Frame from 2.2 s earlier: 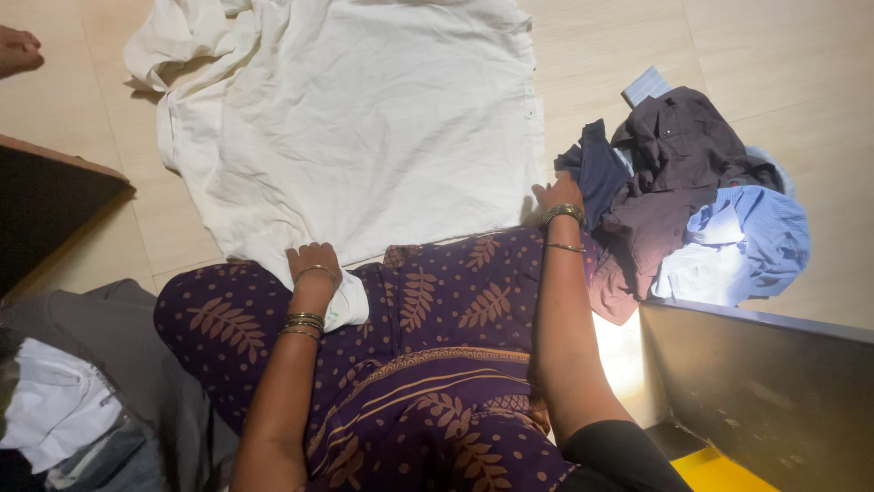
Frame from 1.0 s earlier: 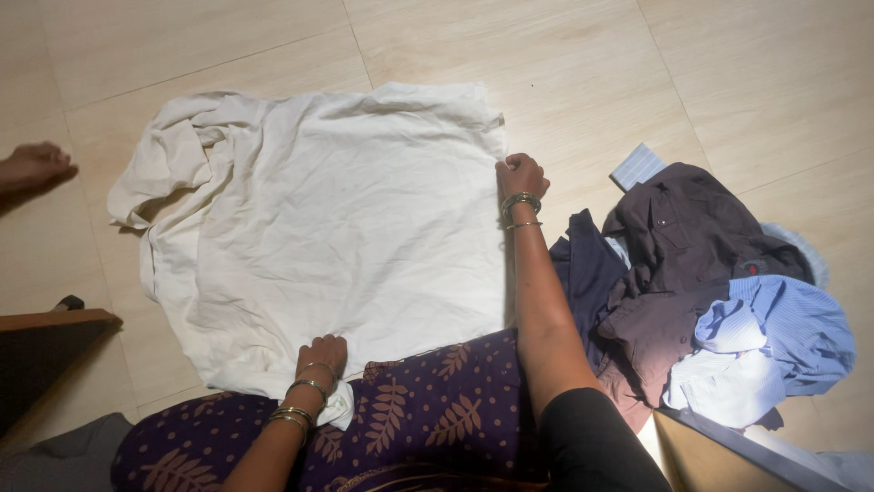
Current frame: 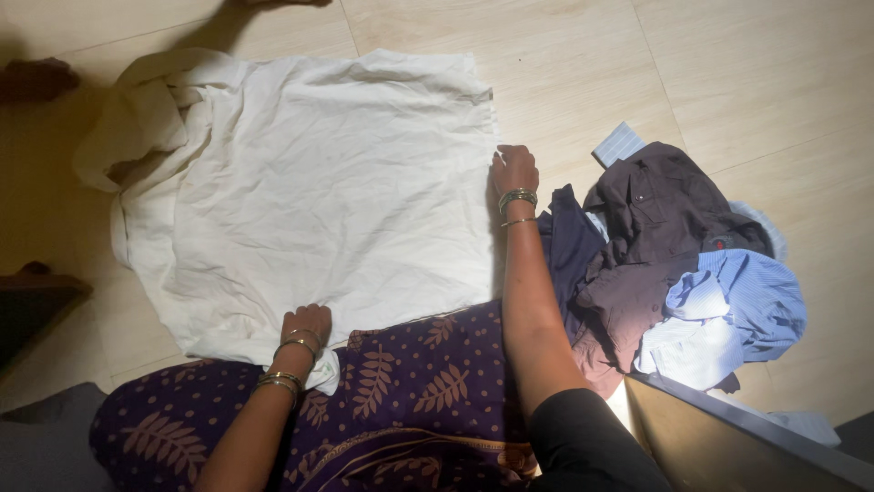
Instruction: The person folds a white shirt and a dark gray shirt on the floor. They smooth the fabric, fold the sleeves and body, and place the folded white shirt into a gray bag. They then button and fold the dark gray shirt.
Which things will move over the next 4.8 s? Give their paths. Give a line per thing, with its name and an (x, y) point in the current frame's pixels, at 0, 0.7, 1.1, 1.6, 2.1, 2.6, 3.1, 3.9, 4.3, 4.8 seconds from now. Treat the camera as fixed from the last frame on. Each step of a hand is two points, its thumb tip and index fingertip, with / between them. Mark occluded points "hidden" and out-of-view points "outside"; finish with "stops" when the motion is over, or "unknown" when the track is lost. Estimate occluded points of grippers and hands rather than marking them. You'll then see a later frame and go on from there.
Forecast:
white shirt: (311, 198) (320, 190) (312, 213) (313, 223) (304, 219) (299, 217) (301, 215) (308, 221) stops
left hand: (317, 339)/(320, 322) (326, 306)/(328, 297) (235, 283)/(217, 274) (205, 256)/(184, 234) (186, 260)/(139, 254) (239, 295)/(182, 249) (316, 348)/(331, 297) (342, 360)/(361, 314) (338, 364)/(360, 312) (338, 369)/(359, 311)
right hand: (495, 157)/(499, 150) (465, 250)/(475, 234) (460, 267)/(466, 253) (450, 289)/(454, 256) (455, 292)/(472, 256) (450, 292)/(468, 257) (455, 278)/(481, 249) (327, 281)/(328, 239) (465, 217)/(492, 191) (361, 253)/(365, 216)

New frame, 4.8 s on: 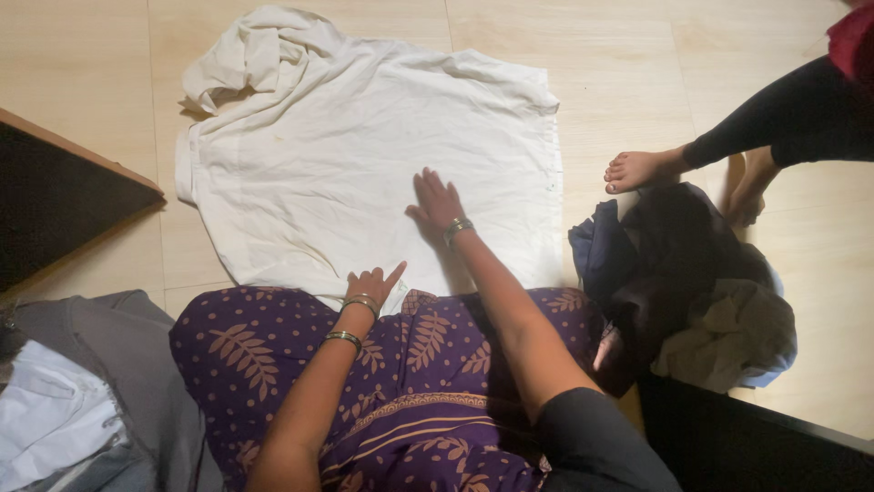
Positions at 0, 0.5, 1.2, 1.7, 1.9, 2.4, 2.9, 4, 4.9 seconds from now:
left hand: (373, 311)/(403, 260) (374, 306)/(405, 259) (372, 308)/(403, 261) (372, 300)/(398, 259) (375, 302)/(390, 263) (356, 306)/(347, 296) (204, 254)/(202, 250) (337, 264)/(321, 243) (219, 287)/(202, 274)
right hand: (413, 208)/(422, 175) (474, 190)/(497, 163) (513, 185)/(538, 164) (542, 247)/(564, 244) (538, 256)/(560, 257) (542, 248)/(561, 240) (561, 225)/(576, 215) (547, 244)/(551, 227) (552, 244)/(568, 231)

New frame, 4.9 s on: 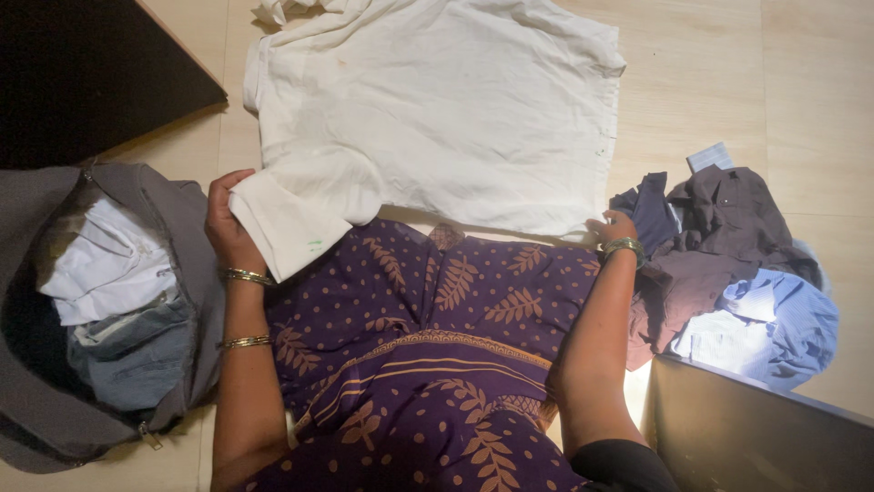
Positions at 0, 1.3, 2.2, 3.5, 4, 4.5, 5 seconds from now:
white shirt: (434, 112) (432, 114) (442, 113) (436, 89) (436, 83) (434, 91) (435, 91)
left hand: (262, 196)/(249, 180) (151, 327)/(174, 292) (187, 238)/(179, 237) outside (345, 154)/(335, 138) (336, 163)/(325, 142) (338, 164)/(324, 141)
right hand: (587, 222)/(607, 212) (614, 224)/(636, 211) (646, 216)/(661, 206) (577, 142)/(619, 111) (591, 186)/(618, 173) (607, 203)/(612, 204) (603, 204)/(608, 211)

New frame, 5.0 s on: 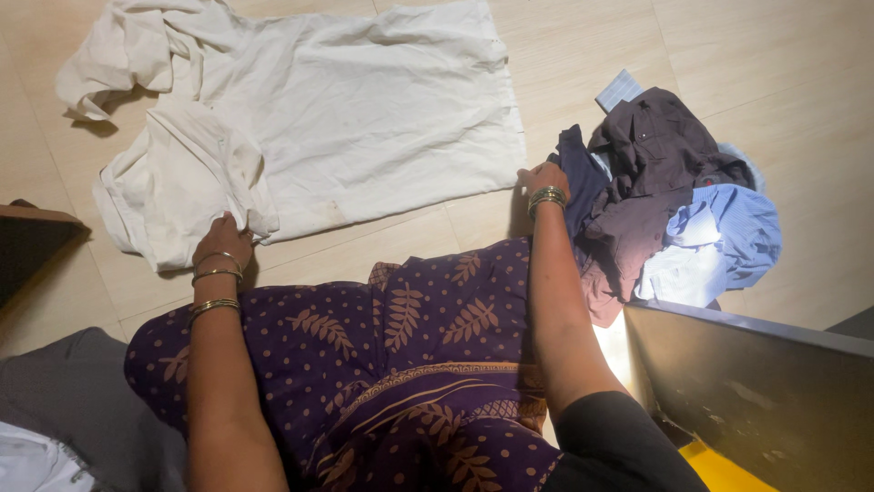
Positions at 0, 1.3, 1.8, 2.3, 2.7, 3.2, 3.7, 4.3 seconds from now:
white shirt: (317, 126) (314, 124) (305, 146) (293, 146) (280, 156) (288, 152) (297, 147) (290, 143)
left hand: (249, 232)/(227, 214) (247, 235)/(224, 217) (273, 208)/(269, 212) (199, 255)/(145, 231) (158, 252)/(150, 239) (160, 258)/(160, 250) (158, 256)/(159, 252) (148, 253)/(155, 253)
right hand: (524, 175)/(531, 179) (458, 142)/(488, 112) (393, 198)/(396, 177) (355, 221)/(368, 179) (472, 130)/(458, 103) (499, 139)/(490, 126) (492, 171)/(493, 154) (494, 162)/(493, 141)

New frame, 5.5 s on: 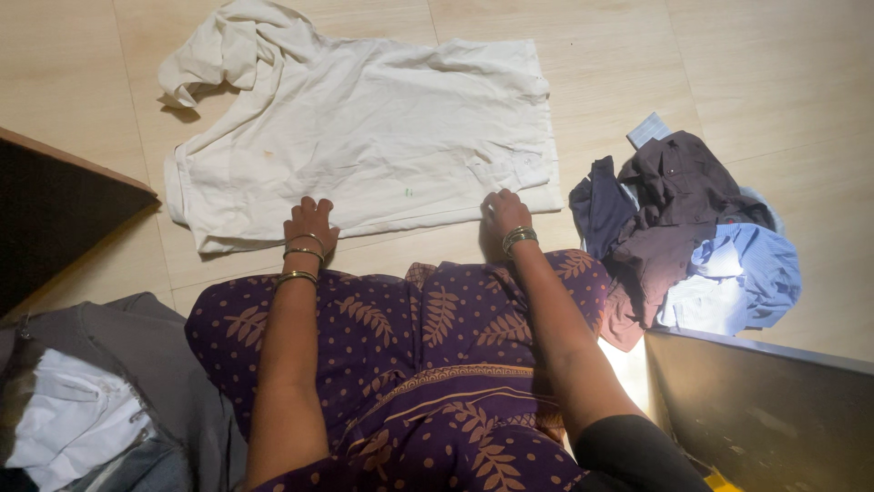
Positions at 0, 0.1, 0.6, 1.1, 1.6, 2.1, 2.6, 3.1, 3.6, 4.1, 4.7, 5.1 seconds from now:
white shirt: (362, 139) (363, 142) (369, 157) (368, 160) (373, 157) (373, 157) (373, 157) (373, 157) (373, 157) (373, 157) (377, 166) (374, 171)
left hand: (337, 232)/(328, 208) (339, 233)/(330, 211) (353, 227)/(337, 206) (372, 226)/(342, 192) (395, 246)/(381, 229) (416, 291)/(405, 293) outside/(576, 486) (519, 460)/(536, 459) (403, 249)/(401, 212) (376, 252)/(383, 224) (374, 270)/(383, 236) (380, 266)/(377, 238)
right hand: (485, 207)/(489, 206) (486, 207)/(490, 208) (488, 208)/(491, 201) (469, 194)/(490, 163) (439, 235)/(453, 196) (434, 281)/(442, 235) (435, 284)/(441, 238) (436, 282)/(440, 241) (451, 246)/(453, 242) (480, 113)/(481, 94) (450, 92)/(447, 65) (455, 104)/(452, 105)

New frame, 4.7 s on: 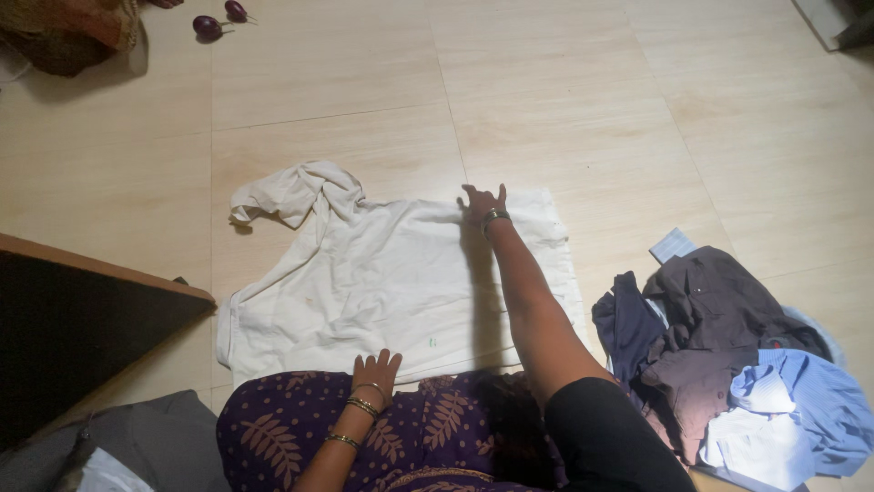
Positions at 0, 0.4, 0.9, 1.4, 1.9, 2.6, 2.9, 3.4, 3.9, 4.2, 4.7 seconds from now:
white shirt: (396, 284) (392, 291) (384, 309) (385, 301) (385, 317) (386, 326) (392, 332) (390, 335) (398, 321) (408, 313) (391, 316)
left hand: (386, 391)/(398, 354) (392, 388)/(391, 357) (412, 258)/(412, 258) (238, 232)/(233, 228) (277, 322)/(273, 309) (280, 392)/(274, 380) (293, 421)/(285, 409) (336, 400)/(332, 358) (371, 376)/(371, 331) (363, 361)/(358, 343) (346, 373)/(335, 343)
right hand: (468, 215)/(465, 191) (471, 228)/(469, 228) (475, 273)/(464, 277) (518, 225)/(516, 228) (539, 286)/(534, 284) (539, 313)/(541, 298) (541, 331)/(547, 320) (527, 336)/(533, 318) (500, 354)/(510, 317) (492, 334)/(504, 309) (398, 398)/(408, 370)

